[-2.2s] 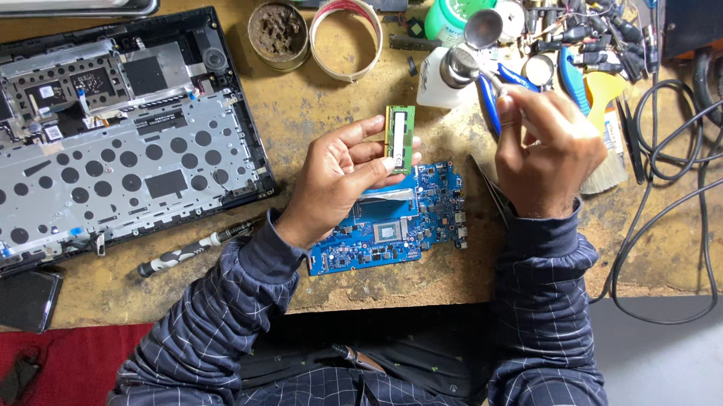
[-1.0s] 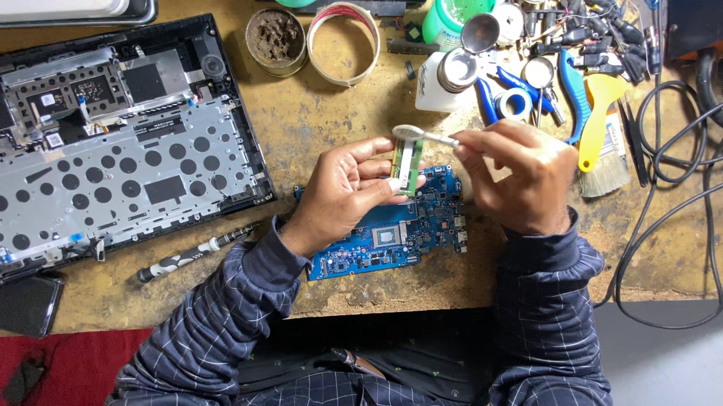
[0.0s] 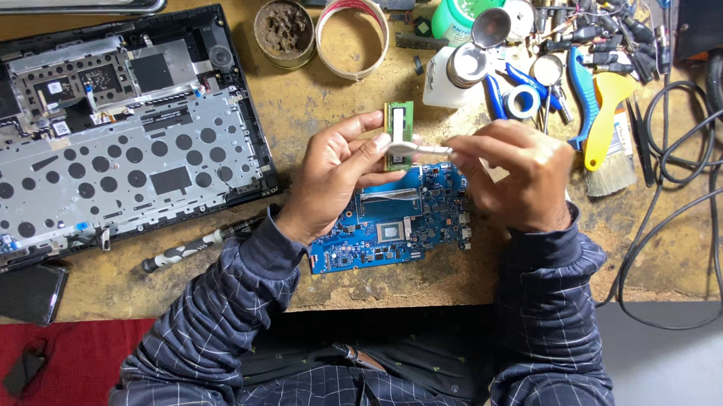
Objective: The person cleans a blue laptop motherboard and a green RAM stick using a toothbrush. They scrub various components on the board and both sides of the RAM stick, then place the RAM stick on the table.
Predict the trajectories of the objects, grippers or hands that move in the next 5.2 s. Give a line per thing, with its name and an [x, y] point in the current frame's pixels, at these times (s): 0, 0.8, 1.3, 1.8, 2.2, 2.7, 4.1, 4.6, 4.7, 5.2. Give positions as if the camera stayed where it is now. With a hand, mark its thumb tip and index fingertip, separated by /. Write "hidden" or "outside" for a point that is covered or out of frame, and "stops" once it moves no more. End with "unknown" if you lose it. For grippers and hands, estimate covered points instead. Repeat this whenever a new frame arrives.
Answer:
green RAM stick: [398, 135] [400, 136] [405, 154] [392, 156] [400, 144] [399, 146] [395, 146] [415, 145] stops
white toothbrush: [443, 150] [436, 168] [463, 160] [457, 152] [448, 148] [436, 176] [502, 89] [456, 144] [456, 154] [461, 138]
left hand: [385, 140]/[389, 115] [388, 144]/[398, 121] [394, 156]/[407, 135] [391, 149]/[414, 111] [374, 135]/[416, 106] [391, 145]/[419, 110] [391, 149]/[403, 111] [405, 165]/[408, 105] stops
right hand: [446, 151]/[447, 150] [448, 158]/[449, 157] [472, 157]/[466, 153] [461, 155]/[459, 147] [460, 147]/[455, 151] [450, 163]/[448, 161] [507, 99]/[508, 99] [466, 146]/[467, 144] stops

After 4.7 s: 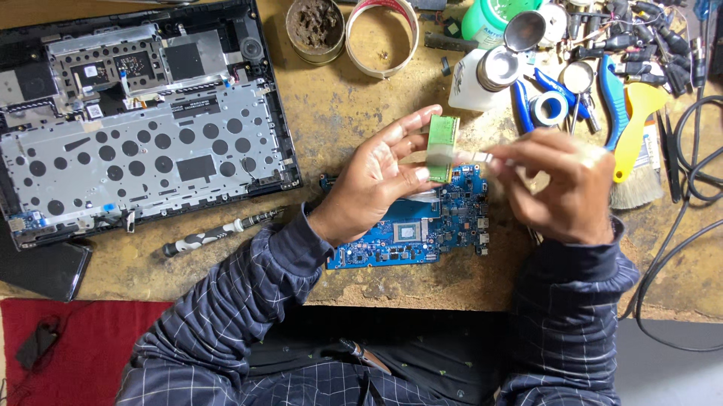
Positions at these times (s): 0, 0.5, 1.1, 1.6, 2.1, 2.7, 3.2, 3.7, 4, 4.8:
green RAM stick: [442, 148] [445, 148] [434, 136] [441, 141] [461, 156] [462, 157] [457, 157] [463, 164] [466, 166] [478, 143]
white toothbrush: [480, 157] [486, 141] [541, 108] [549, 71] [616, 89] [538, 156] [502, 166] [504, 155] [510, 155] [509, 177]
white solvent dispenser bottle with metal lid: [483, 79] [483, 79] [483, 79] [506, 89] [510, 100] stops
left hand: [431, 168]/[435, 107] [432, 169]/[439, 109] [425, 166]/[424, 98] [430, 166]/[433, 98] [442, 186]/[449, 114] [445, 188]/[453, 117] [442, 185]/[447, 115] [449, 192]/[459, 120] [446, 187]/[461, 121] [460, 137]/[494, 103]
right hand: [492, 154]/[493, 152] [493, 153]/[491, 150] [515, 124]/[524, 110] [496, 110]/[544, 73] [575, 120]/[591, 101] [543, 153]/[543, 154] [506, 174]/[509, 172] [501, 168]/[505, 163] [506, 167]/[508, 167] [516, 187]/[509, 173]

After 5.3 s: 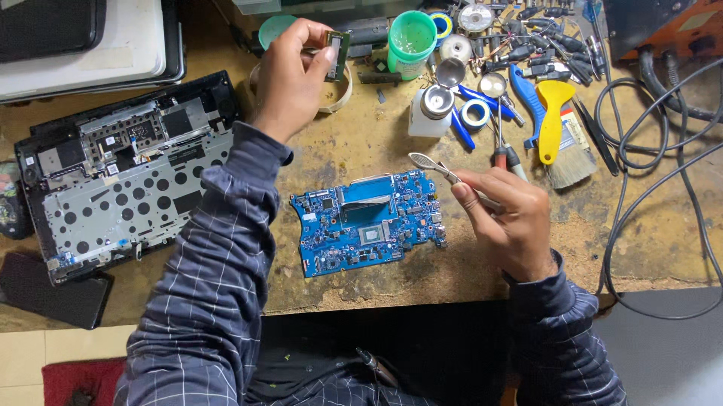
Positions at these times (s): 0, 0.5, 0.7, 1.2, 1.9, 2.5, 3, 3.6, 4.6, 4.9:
green RAM stick: [336, 55] [337, 58] [335, 55] [335, 61] [317, 75] stops
white toothbrush: [452, 177] [464, 170] [469, 171] [461, 169] [472, 112] [396, 192] [436, 197] [422, 193] [378, 195] [377, 193]
left hand: [329, 44]/[334, 39] [323, 54]/[333, 41] [326, 52]/[328, 31] [336, 68]/[332, 40] [367, 175]/[359, 166] [350, 208]/[353, 208] [350, 210]/[352, 208] [352, 211]/[353, 207] [349, 208]/[350, 208] [347, 208]/[348, 208]
right hand: [456, 185]/[450, 174] [466, 180]/[459, 174] [471, 181]/[463, 175] [463, 180]/[458, 176] [478, 119]/[479, 115] [405, 195]/[406, 195] [442, 200]/[441, 197] [437, 194]/[435, 192] [406, 183]/[392, 188] [387, 184]/[382, 188]

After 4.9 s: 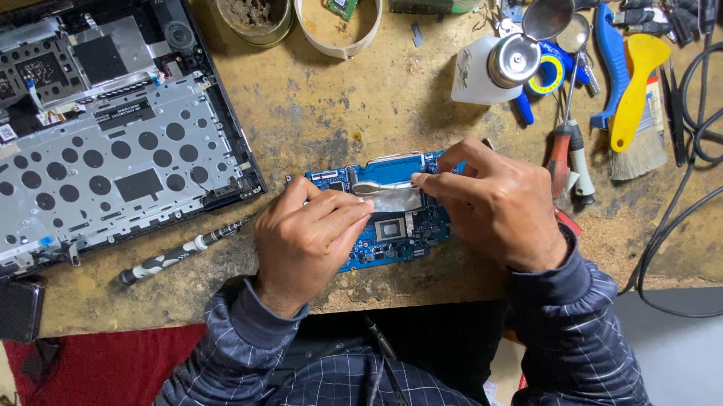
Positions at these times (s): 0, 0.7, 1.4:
white toothbrush: [407, 184] [461, 220] [416, 219]
left hand: [367, 203]/[371, 206] [367, 189]/[366, 187] [371, 183]/[366, 186]
right hand: [422, 174]/[415, 179] [477, 222]/[479, 205] [452, 210]/[432, 212]

